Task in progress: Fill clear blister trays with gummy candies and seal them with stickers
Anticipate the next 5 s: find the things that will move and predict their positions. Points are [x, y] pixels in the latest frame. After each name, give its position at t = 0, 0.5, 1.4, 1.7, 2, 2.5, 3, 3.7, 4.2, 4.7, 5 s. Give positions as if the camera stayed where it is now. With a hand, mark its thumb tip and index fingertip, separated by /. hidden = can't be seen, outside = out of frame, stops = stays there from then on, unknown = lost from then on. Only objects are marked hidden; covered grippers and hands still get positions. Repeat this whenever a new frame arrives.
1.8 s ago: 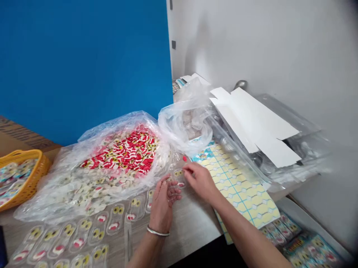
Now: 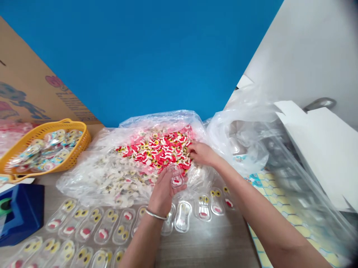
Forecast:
clear blister tray: [176, 177] [182, 180] [181, 180] [189, 188] [203, 215] [234, 243] [236, 229] stops
clear blister lid: hidden hidden hidden hidden hidden hidden hidden hidden hidden [259, 233] outside
red mouth gummy: [177, 182] [182, 185] [181, 186] [189, 193] [204, 226] [237, 256] [241, 237] [241, 237] [241, 237] hidden hidden
yellow eyes gummy: hidden hidden [193, 150] [187, 179] [200, 203] [234, 232] [236, 220] stops
left hand: [174, 168]/[176, 165] [183, 172]/[184, 169] [180, 170]/[181, 170] [191, 180]/[190, 176] [209, 209]/[206, 202] [239, 249]/[234, 241] [236, 250]/[230, 246] [243, 245]/[230, 231] [238, 238]/[227, 231] [266, 237]/[251, 221] outside/[251, 257]
right hand: [192, 154]/[188, 156] [185, 178]/[180, 174] [194, 154]/[191, 153] [195, 180]/[191, 181] [212, 207]/[208, 207] [249, 240]/[244, 237] [277, 231]/[270, 230] [273, 214]/[269, 210] [243, 149]/[242, 149] [273, 252]/[259, 241] outside

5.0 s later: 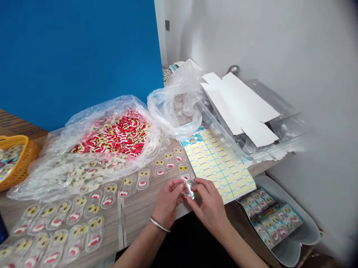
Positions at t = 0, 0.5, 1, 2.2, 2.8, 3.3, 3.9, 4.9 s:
clear blister lid: [188, 188] [184, 174] [182, 172] hidden hidden hidden hidden hidden
clear blister tray: hidden hidden hidden [158, 163] [121, 161] [123, 159] [123, 161] [128, 162]
yellow eyes gummy: hidden hidden hidden hidden hidden [124, 149] [123, 156] [126, 157]
left hand: [186, 183]/[183, 182] [171, 176]/[171, 174] [178, 175]/[183, 172] [154, 161]/[157, 154] [118, 157]/[122, 157] [115, 153]/[123, 151] [116, 154]/[123, 152] [122, 154]/[129, 153]
right hand: [189, 196]/[191, 192] [185, 178]/[190, 177] [180, 177]/[185, 176] [162, 168]/[160, 162] [136, 143]/[137, 144] [127, 148]/[127, 150] [128, 160]/[128, 162] [129, 155]/[128, 158]

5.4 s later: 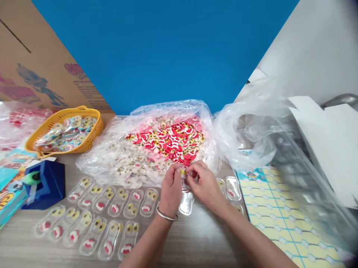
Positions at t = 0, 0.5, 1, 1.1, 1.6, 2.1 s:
clear blister tray: [185, 179] [179, 175] [194, 196] [198, 202] [212, 213] [211, 201]
yellow eyes gummy: [183, 172] [178, 169] [194, 186] [198, 193] [212, 204] [210, 193]
red mouth gummy: hidden [187, 154] [193, 202] [197, 209] [212, 220] [212, 209]
left hand: [180, 169]/[184, 167] [175, 166]/[176, 162] [192, 186]/[193, 178] [197, 193]/[198, 185] [211, 202]/[210, 193] [210, 191]/[206, 183]
right hand: [190, 176]/[186, 174] [189, 155]/[188, 158] [202, 203]/[197, 208] [205, 213]/[200, 218] [237, 211]/[231, 211] [246, 142]/[246, 140]

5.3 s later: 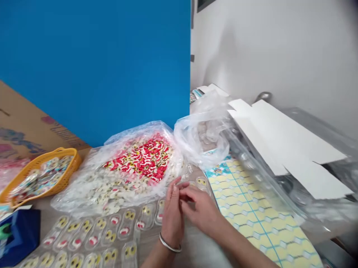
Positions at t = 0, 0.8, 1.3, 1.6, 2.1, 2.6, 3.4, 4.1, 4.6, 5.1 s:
clear blister tray: [181, 194] [149, 183] [150, 179] [154, 181] [154, 183] [149, 183] [148, 186] [158, 188] [165, 196] [168, 200]
yellow eyes gummy: hidden hidden [163, 153] [152, 176] [152, 176] [148, 178] [147, 180] [155, 181] [164, 188] [167, 193]
red mouth gummy: hidden hidden hidden hidden hidden hidden hidden [159, 175] [166, 203] [169, 207]
right hand: [185, 199]/[179, 200] [167, 153]/[166, 154] [163, 156]/[163, 155] [154, 177]/[153, 177] [156, 173]/[153, 174] [167, 158]/[166, 160] [167, 160]/[166, 160] [165, 179]/[158, 178] [171, 202]/[166, 205] [174, 216]/[168, 214]

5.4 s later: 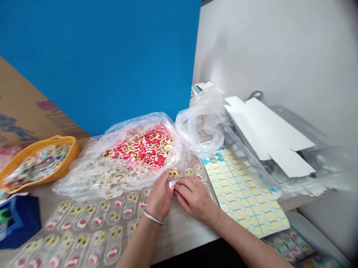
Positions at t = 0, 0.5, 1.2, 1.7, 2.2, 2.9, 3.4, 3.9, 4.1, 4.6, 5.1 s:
clear blister tray: [173, 180] [184, 181] [185, 186] [206, 209] [186, 208] [187, 204] [186, 193] [186, 210] [183, 215] [182, 217] [166, 233]
clear blister lid: hidden hidden hidden hidden hidden hidden [205, 173] [188, 210] [184, 215] [183, 217] [166, 233]
yellow eyes gummy: [173, 174] [181, 175] [183, 180] [203, 200] [185, 203] [186, 197] [184, 186] [183, 200] [182, 205] [181, 207] [165, 222]
red mouth gummy: [173, 187] [184, 188] [185, 193] [206, 219] [187, 218] [187, 212] [188, 201] [188, 220] [185, 225] [184, 227] [168, 243]
left hand: [173, 171]/[175, 169] [182, 174]/[184, 170] [188, 180]/[183, 172] [204, 195]/[205, 193] [184, 193]/[183, 193] [184, 189]/[185, 188] [178, 183]/[186, 183] [191, 208]/[189, 199] [189, 214]/[187, 204] [189, 216]/[186, 206] [162, 248]/[157, 229]
right hand: [179, 193]/[174, 191] [216, 171]/[213, 169] [207, 135]/[205, 134] [226, 195]/[221, 198] [202, 135]/[201, 135] [203, 138]/[203, 136] [213, 167]/[212, 171] [194, 213]/[198, 217] [192, 217]/[196, 220] [190, 220]/[194, 223] [168, 224]/[170, 225]

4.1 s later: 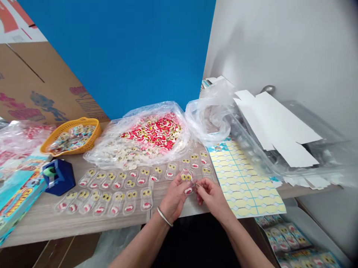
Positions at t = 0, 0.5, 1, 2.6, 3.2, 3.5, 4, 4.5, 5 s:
clear blister tray: [187, 183] [186, 185] [172, 198] [158, 198] stops
clear blister lid: [188, 183] [187, 185] [172, 198] [158, 198] stops
yellow eyes gummy: [186, 177] [186, 179] [171, 191] [158, 192] stops
red mouth gummy: [189, 191] [187, 193] [173, 205] [157, 205] stops
left hand: [192, 181]/[191, 175] [192, 183]/[190, 177] [168, 206]/[164, 193] [147, 182]/[150, 178] [148, 181]/[152, 179] [147, 185]/[150, 183] [164, 195]/[167, 187] [150, 220]/[158, 214] [188, 216]/[192, 213]
right hand: [194, 185]/[197, 189] [192, 189]/[195, 193] [174, 192]/[175, 194] [152, 184]/[154, 177] [152, 182]/[153, 175] [163, 185]/[163, 179] unknown

